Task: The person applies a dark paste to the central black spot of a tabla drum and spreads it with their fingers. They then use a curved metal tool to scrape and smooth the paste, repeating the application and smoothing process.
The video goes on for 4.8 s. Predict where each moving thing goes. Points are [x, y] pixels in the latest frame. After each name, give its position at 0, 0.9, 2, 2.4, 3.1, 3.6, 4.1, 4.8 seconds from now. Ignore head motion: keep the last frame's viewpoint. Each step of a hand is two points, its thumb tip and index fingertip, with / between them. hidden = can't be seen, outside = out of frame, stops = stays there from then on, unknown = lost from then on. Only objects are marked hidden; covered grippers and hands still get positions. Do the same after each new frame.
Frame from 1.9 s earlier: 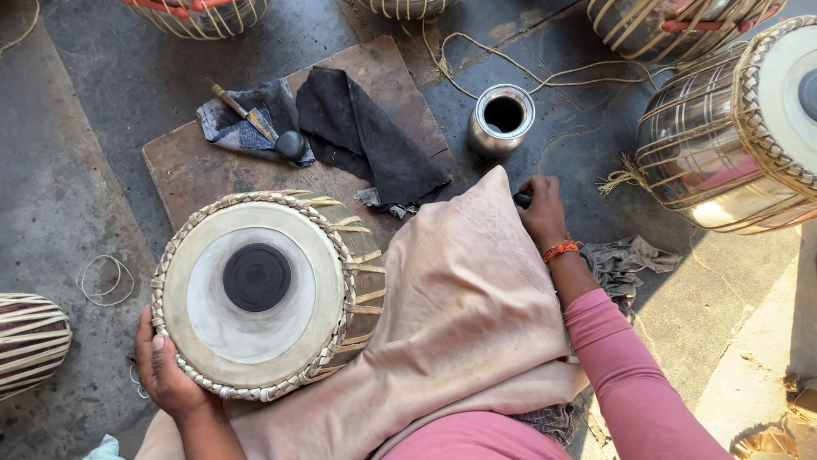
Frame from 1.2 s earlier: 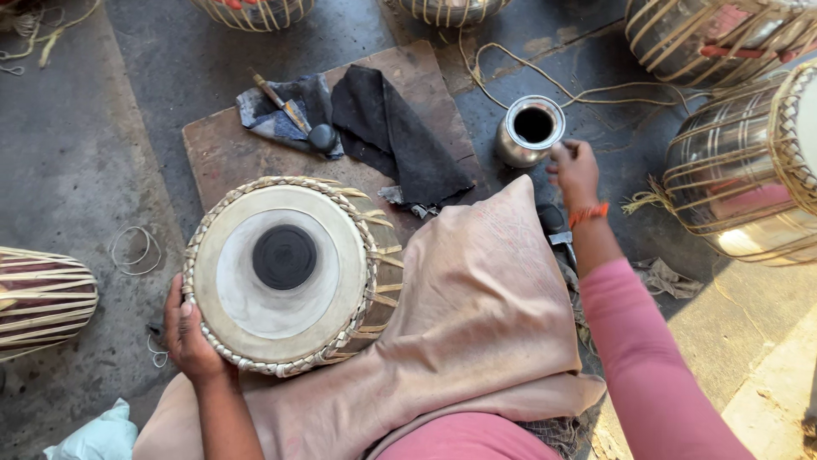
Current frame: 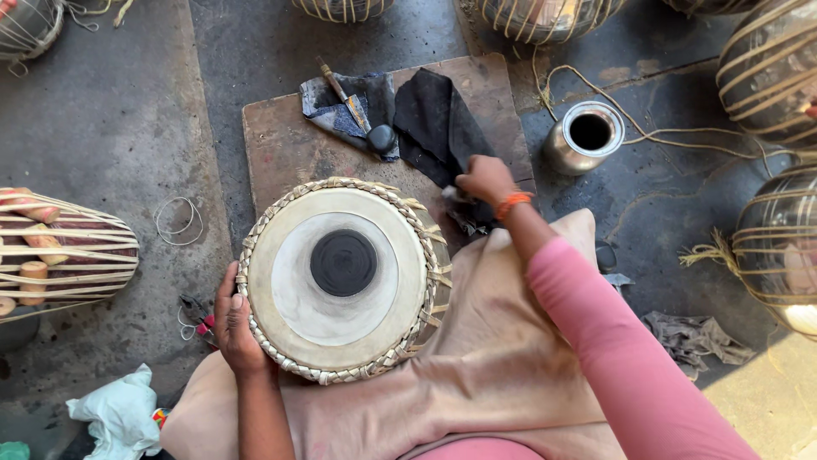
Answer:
tabla drum with cream head and black spot: [338, 280] [355, 302] [349, 285] [351, 282] [351, 268] [350, 268] [343, 274] [339, 281]
black cloth sheet: [440, 130] [464, 126] [462, 154] [422, 143] [434, 151] [451, 153] stops
left hand: [239, 299]/[235, 267] [252, 322]/[249, 286] [242, 305]/[239, 273] [245, 298]/[243, 268] [248, 280]/[247, 253] [248, 280]/[246, 252] [240, 290]/[239, 259] [240, 299]/[236, 266]
right hand: [460, 181]/[471, 176] [485, 129]/[498, 105] [476, 145]/[498, 126] [451, 195]/[451, 152] [471, 162]/[474, 151] [504, 122]/[510, 114] [529, 119]/[519, 89] [574, 130]/[573, 127]

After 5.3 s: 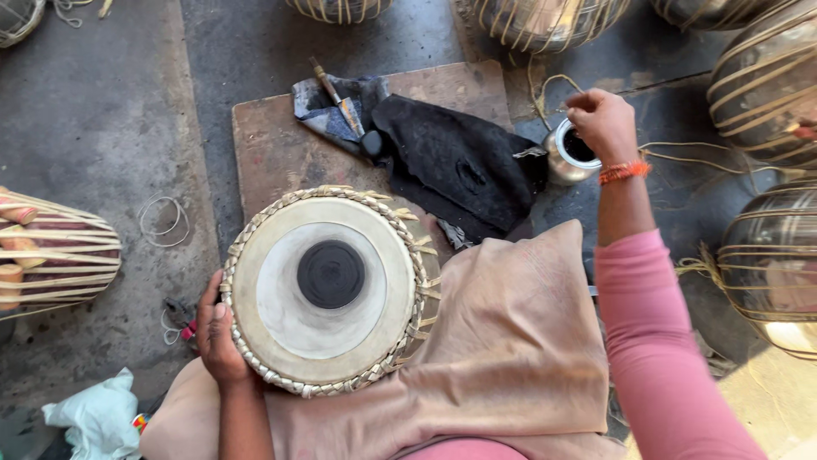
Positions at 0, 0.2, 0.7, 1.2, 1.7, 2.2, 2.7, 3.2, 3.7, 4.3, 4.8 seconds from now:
tabla drum with cream head and black spot: [327, 290] [329, 287] [333, 284] [335, 278] [333, 274] [325, 274] [314, 272] [322, 265] [333, 261] [326, 275] [328, 275]
crumpled grey rag: [681, 364] [681, 364] [681, 364] [681, 364] [681, 364] [681, 364] [681, 364] [633, 361] [628, 358] [622, 339] hidden
left hand: [222, 308]/[220, 274] [222, 306]/[221, 273] [229, 303]/[228, 272] [232, 296]/[231, 264] [229, 292]/[227, 259] [223, 292]/[221, 261] [215, 295]/[215, 262] [224, 286]/[222, 255] [227, 280]/[227, 250] [378, 356]/[316, 287] [389, 350]/[332, 290]
right hand: [573, 113]/[570, 104] [499, 139]/[483, 127] [446, 170]/[465, 132] [432, 189]/[451, 156] [447, 173]/[454, 149] [471, 186]/[472, 181] [633, 286]/[656, 269] [635, 311]/[638, 314] [626, 311]/[634, 312] [587, 233]/[592, 206] [465, 213]/[474, 153]

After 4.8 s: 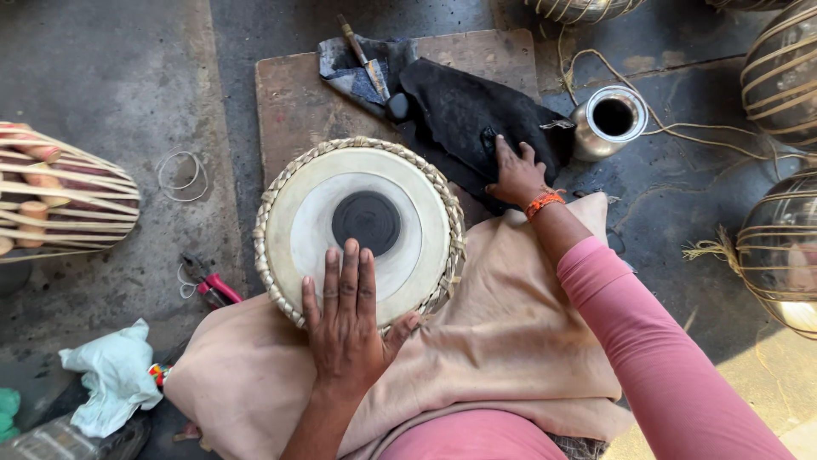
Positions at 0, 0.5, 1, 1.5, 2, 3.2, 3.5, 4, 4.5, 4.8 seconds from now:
right hand: [485, 191]/[499, 131] [497, 178]/[502, 127] [510, 170]/[503, 131] [508, 166]/[494, 125] [509, 166]/[499, 124] [500, 182]/[485, 147] [503, 170]/[492, 130] [495, 172]/[484, 144] [501, 169]/[486, 139] [500, 180]/[486, 146]

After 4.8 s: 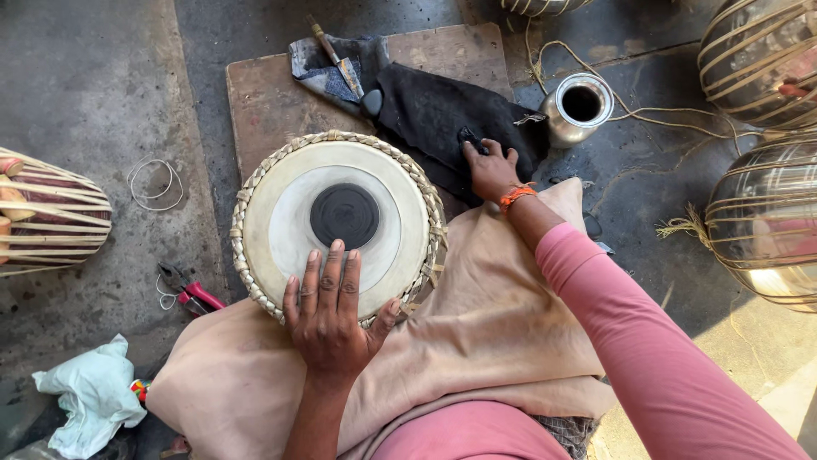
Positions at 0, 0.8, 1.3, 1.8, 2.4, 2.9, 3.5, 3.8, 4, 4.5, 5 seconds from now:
tabla drum with cream head and black spot: [337, 231] [337, 229] [327, 245] [327, 245] [337, 230] [358, 225] [341, 194] [396, 216] [377, 226] [393, 236] [396, 234]
left hand: [395, 298]/[353, 252] [396, 302]/[361, 258] outside outside [404, 328]/[340, 256] [439, 294]/[368, 235] [285, 136]/[281, 121] [318, 194]/[293, 185] [328, 165]/[313, 132] [338, 174]/[337, 146] [346, 169]/[337, 132]
right hand: [478, 172]/[463, 139] [479, 161]/[466, 121] [481, 156]/[462, 119] [492, 141]/[481, 98] [501, 146]/[499, 115] [495, 151]/[495, 104] [390, 163]/[372, 98] [437, 169]/[435, 102] [422, 210]/[406, 132] [397, 302]/[369, 211] [400, 309]/[371, 217]

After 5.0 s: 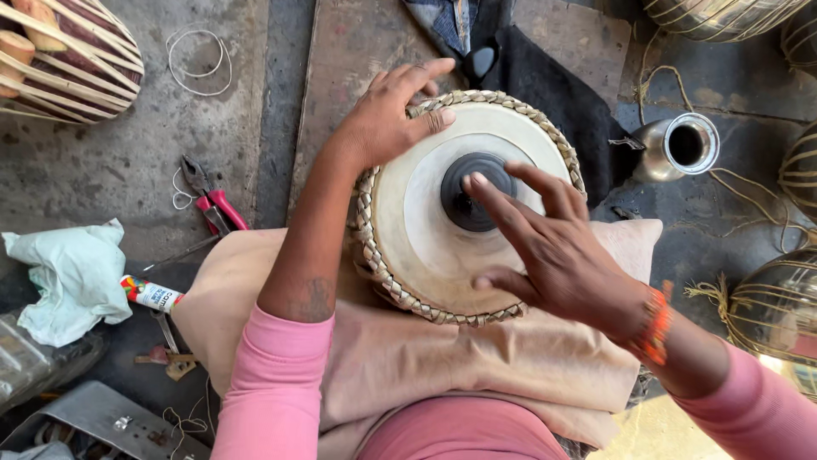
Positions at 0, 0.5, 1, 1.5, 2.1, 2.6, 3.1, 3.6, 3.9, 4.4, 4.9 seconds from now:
left hand: [450, 121]/[449, 75] [445, 107]/[456, 85] [429, 110]/[442, 91] [422, 104]/[423, 88] [452, 119]/[464, 90] [449, 110]/[463, 86] [450, 106]/[464, 84] [447, 108]/[461, 86] [449, 107]/[464, 86] [447, 109]/[460, 86] [445, 105]/[456, 80]
right hand: [485, 297]/[488, 190] [449, 292]/[465, 188] [452, 290]/[479, 187] [473, 273]/[504, 202] [456, 291]/[475, 191] [453, 305]/[473, 198] [439, 313]/[457, 209] [432, 297]/[452, 200] [457, 308]/[476, 208] [446, 313]/[463, 212] [453, 297]/[481, 229]

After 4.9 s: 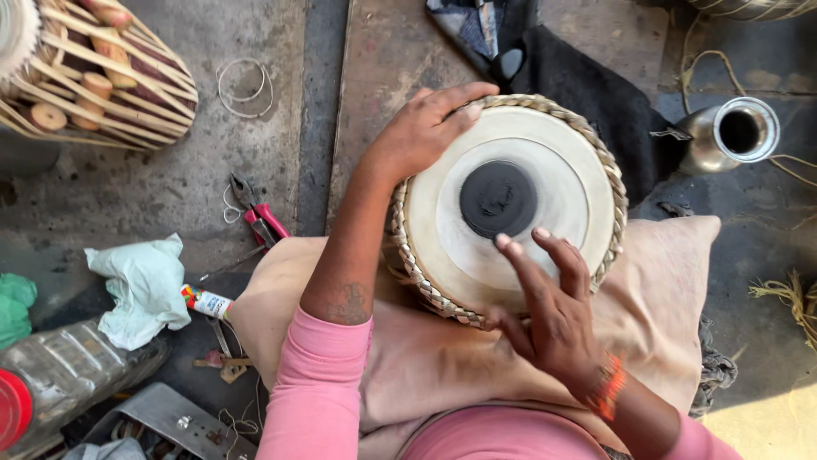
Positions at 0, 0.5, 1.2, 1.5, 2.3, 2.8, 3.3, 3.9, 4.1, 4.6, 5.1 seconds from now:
tabla drum with cream head and black spot: [507, 211] [504, 202] [508, 205] [505, 203] [509, 202] [509, 198] [509, 202] [496, 200] [487, 203] stops
left hand: [477, 111]/[487, 86] [482, 130]/[481, 81] [483, 132]/[477, 88] [484, 133]/[478, 89] [483, 133]/[477, 86] [484, 131]/[475, 85] [484, 132]/[474, 88] [446, 123]/[413, 103] [472, 147]/[460, 77] [469, 154]/[451, 88] [467, 150]/[448, 91]
right hand: [494, 300]/[520, 231] [541, 235]/[559, 173] [497, 297]/[523, 198] [472, 288]/[491, 197] [467, 323]/[482, 221] [460, 306]/[475, 208] [465, 285]/[483, 194] [555, 227]/[587, 173] [544, 235]/[567, 175] [502, 343]/[517, 232] [473, 341]/[487, 234]

